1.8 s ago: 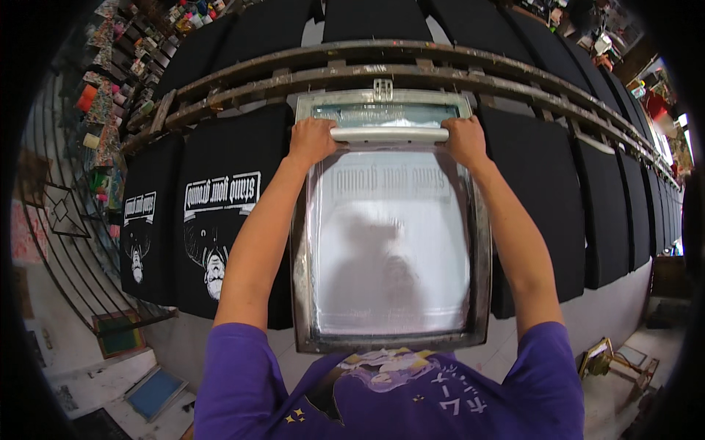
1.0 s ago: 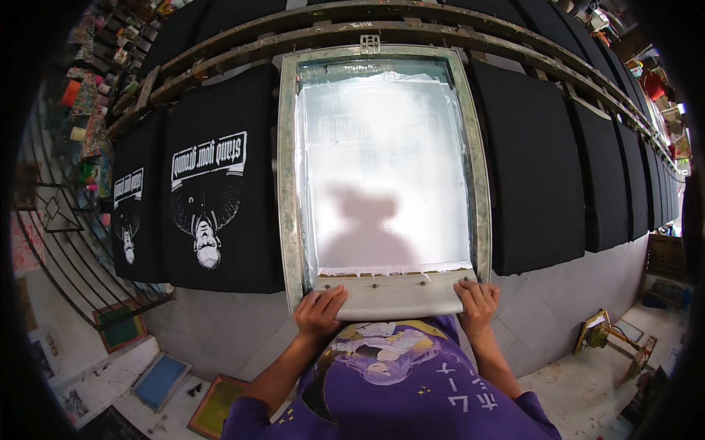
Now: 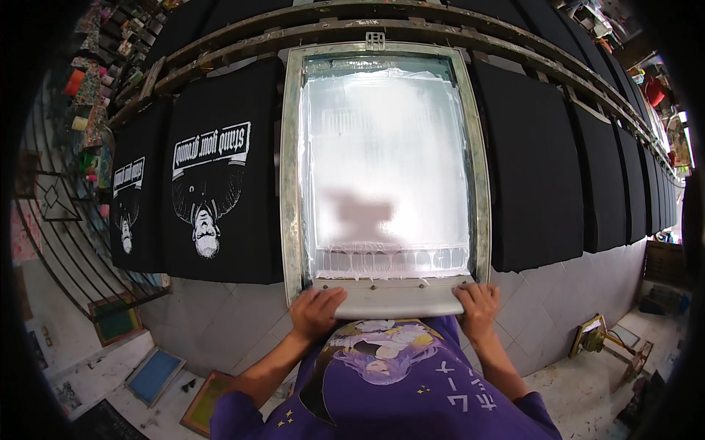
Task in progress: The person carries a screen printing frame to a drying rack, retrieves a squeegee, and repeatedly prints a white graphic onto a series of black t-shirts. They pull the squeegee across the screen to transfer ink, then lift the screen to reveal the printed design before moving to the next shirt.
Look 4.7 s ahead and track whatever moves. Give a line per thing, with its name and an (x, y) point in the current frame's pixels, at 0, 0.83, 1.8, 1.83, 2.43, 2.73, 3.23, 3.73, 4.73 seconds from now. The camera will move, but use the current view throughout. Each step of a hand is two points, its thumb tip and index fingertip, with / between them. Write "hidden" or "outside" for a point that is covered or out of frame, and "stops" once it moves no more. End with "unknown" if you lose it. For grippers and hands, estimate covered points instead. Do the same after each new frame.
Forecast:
aluminum-handled squeegee: (392, 300) (394, 297) (382, 78) (381, 76) (390, 304) (391, 296) (387, 166) (387, 76) (389, 291)
left hand: (332, 302)/(343, 290) (334, 307)/(341, 294) (331, 95)/(322, 80) (334, 86)/(324, 72) (328, 316)/(338, 299) (333, 305)/(339, 292) (322, 175)/(335, 159) (329, 89)/(321, 77) (331, 298)/(315, 281)
right hand: (459, 298)/(459, 288) (458, 296)/(454, 288) (439, 97)/(439, 76) (443, 93)/(442, 71) (458, 303)/(453, 291) (451, 293)/(449, 284) (452, 171)/(447, 157) (451, 95)/(449, 77) (461, 296)/(466, 271)

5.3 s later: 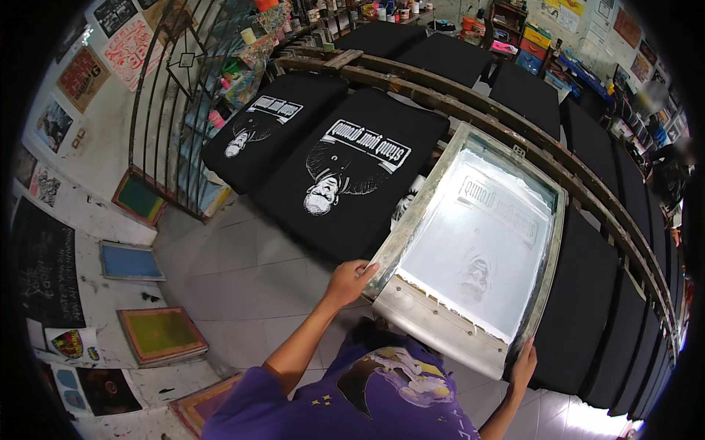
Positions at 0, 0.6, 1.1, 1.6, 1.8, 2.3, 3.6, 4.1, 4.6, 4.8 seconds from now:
metal screen printing frame: (476, 239) (504, 255) (565, 346) (557, 330) (554, 312) (555, 298) (555, 296) (546, 296) (563, 302) (563, 302)
aluminum-handled squeegee: (439, 328) (448, 358) (503, 425) (518, 416) (529, 401) (539, 385) (543, 384) (545, 383) (565, 368) (560, 369)
left hand: (379, 266)/(373, 266) (413, 276)/(406, 273) (510, 362)/(500, 353) (509, 362)/(497, 357) (506, 348)/(492, 345) (509, 332)/(496, 329) (510, 328)/(499, 319) (502, 323)/(494, 316) (540, 367)/(552, 348) (531, 361)/(542, 347)
right hand: (531, 338)/(521, 342) (549, 358)/(538, 356) (565, 437)/(561, 434) (581, 410)/(571, 408) (588, 386)/(578, 388) (598, 366)/(585, 373) (580, 379)/(594, 368) (553, 405)/(561, 398) (577, 379)/(582, 372) (578, 380)/(582, 376)

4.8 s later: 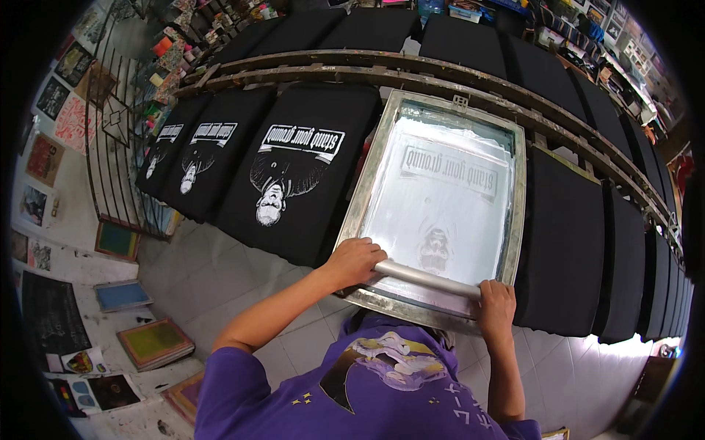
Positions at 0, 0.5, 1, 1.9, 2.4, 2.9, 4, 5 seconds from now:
aluminum-handled squeegee: (427, 282) (426, 285) (457, 139) (433, 267) (422, 302) (426, 292) (430, 270) (453, 183)
left hand: (377, 274)/(388, 255) (367, 276)/(380, 263) (416, 132)/(416, 125) (377, 261)/(388, 244) (363, 297)/(379, 283) (363, 286)/(380, 273) (373, 263)/(387, 251) (404, 175)/(401, 160)
right hand: (480, 299)/(483, 293) (482, 297)/(482, 296) (498, 156)/(501, 149) (486, 286)/(485, 280) (478, 323)/(477, 315) (483, 311)/(481, 304) (485, 291)/(483, 280) (503, 216)/(506, 197)

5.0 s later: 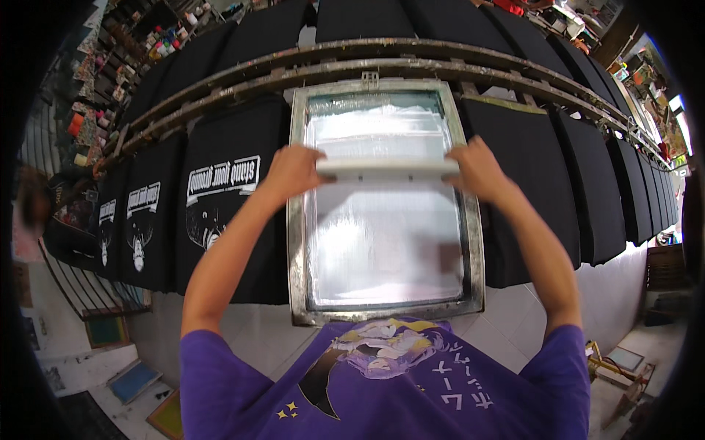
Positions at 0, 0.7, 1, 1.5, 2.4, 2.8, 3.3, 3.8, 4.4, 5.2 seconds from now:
aluminum-handled squeegee: (387, 170) (393, 324) (391, 253) (372, 106) (392, 300) (394, 317) (391, 316) (388, 204) (392, 157) (391, 311)
left hand: (331, 181)/(324, 165) (341, 333)/(344, 325) (331, 266)/(341, 248) (329, 120)/(324, 106) (334, 309)/(344, 297) (332, 325)/(345, 312) (336, 326)/(343, 314) (335, 217)/(340, 200) (327, 173)/(322, 157) (314, 305)/(305, 294)
right hand: (453, 186)/(450, 165) (455, 325)/(449, 317) (455, 260)/(447, 245) (430, 118)/(428, 101) (453, 302)/(448, 292) (453, 316)/(448, 307) (455, 316)/(450, 308) (450, 209)/(443, 197) (458, 173)/(457, 157) (455, 320)/(467, 294)

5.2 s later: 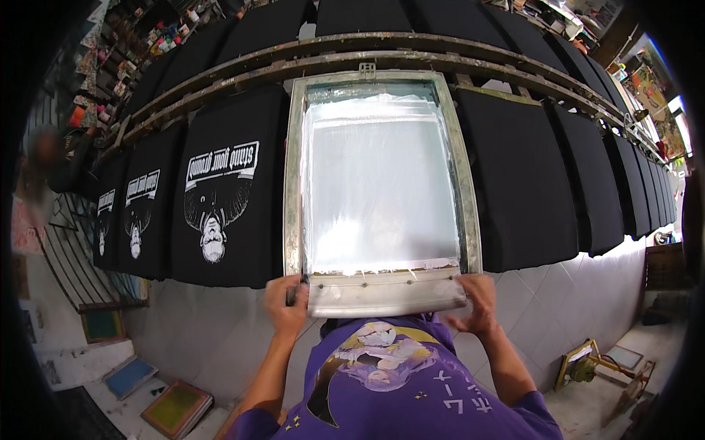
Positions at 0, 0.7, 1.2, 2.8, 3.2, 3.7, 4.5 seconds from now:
metal screen printing frame: (381, 181) (380, 180) (443, 186) (508, 192) (497, 186) (491, 180) (493, 177)
aluminum-handled squeegee: (386, 294) (387, 286) (433, 314) (532, 292) (530, 278) (526, 270) (521, 269)
left hand: (308, 287)/(299, 277) (288, 244)/(289, 246) (346, 266)/(338, 256) (473, 262)/(459, 262) (464, 249)/(450, 250) (462, 238)/(447, 240) (455, 192)/(445, 202)
right hand: (451, 303)/(462, 275) (484, 212)/(478, 216) (546, 260)/(530, 260) (595, 237)/(583, 247) (588, 220)/(578, 227) (582, 215)/(574, 219) (563, 173)/(563, 165)

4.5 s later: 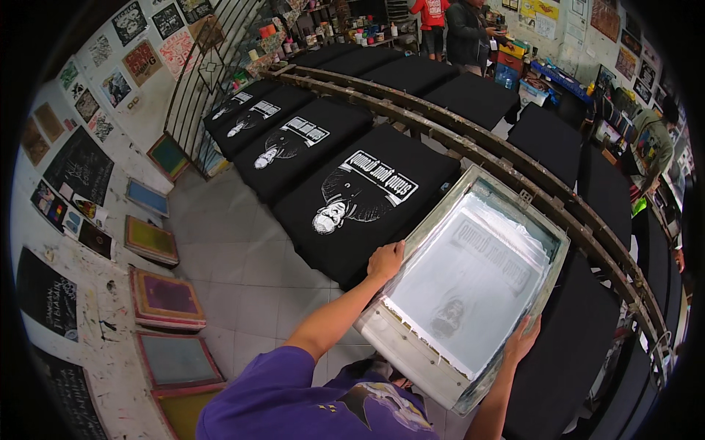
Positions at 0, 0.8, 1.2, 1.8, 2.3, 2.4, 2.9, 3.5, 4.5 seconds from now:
left hand: (402, 241)/(397, 249) (401, 240)/(393, 249) (405, 243)/(398, 251) (406, 245)/(402, 254) (406, 243)/(401, 254) (406, 243)/(401, 254) (403, 240)/(399, 253) (398, 237)/(394, 246) (380, 281)/(383, 268)
right hand: (529, 316)/(541, 314) (528, 317)/(539, 319) (534, 321)/(542, 325) (538, 324)/(539, 327) (541, 323)/(541, 328) (540, 323)/(541, 326) (539, 324)/(540, 326) (540, 326)/(540, 327) (428, 391)/(435, 383)

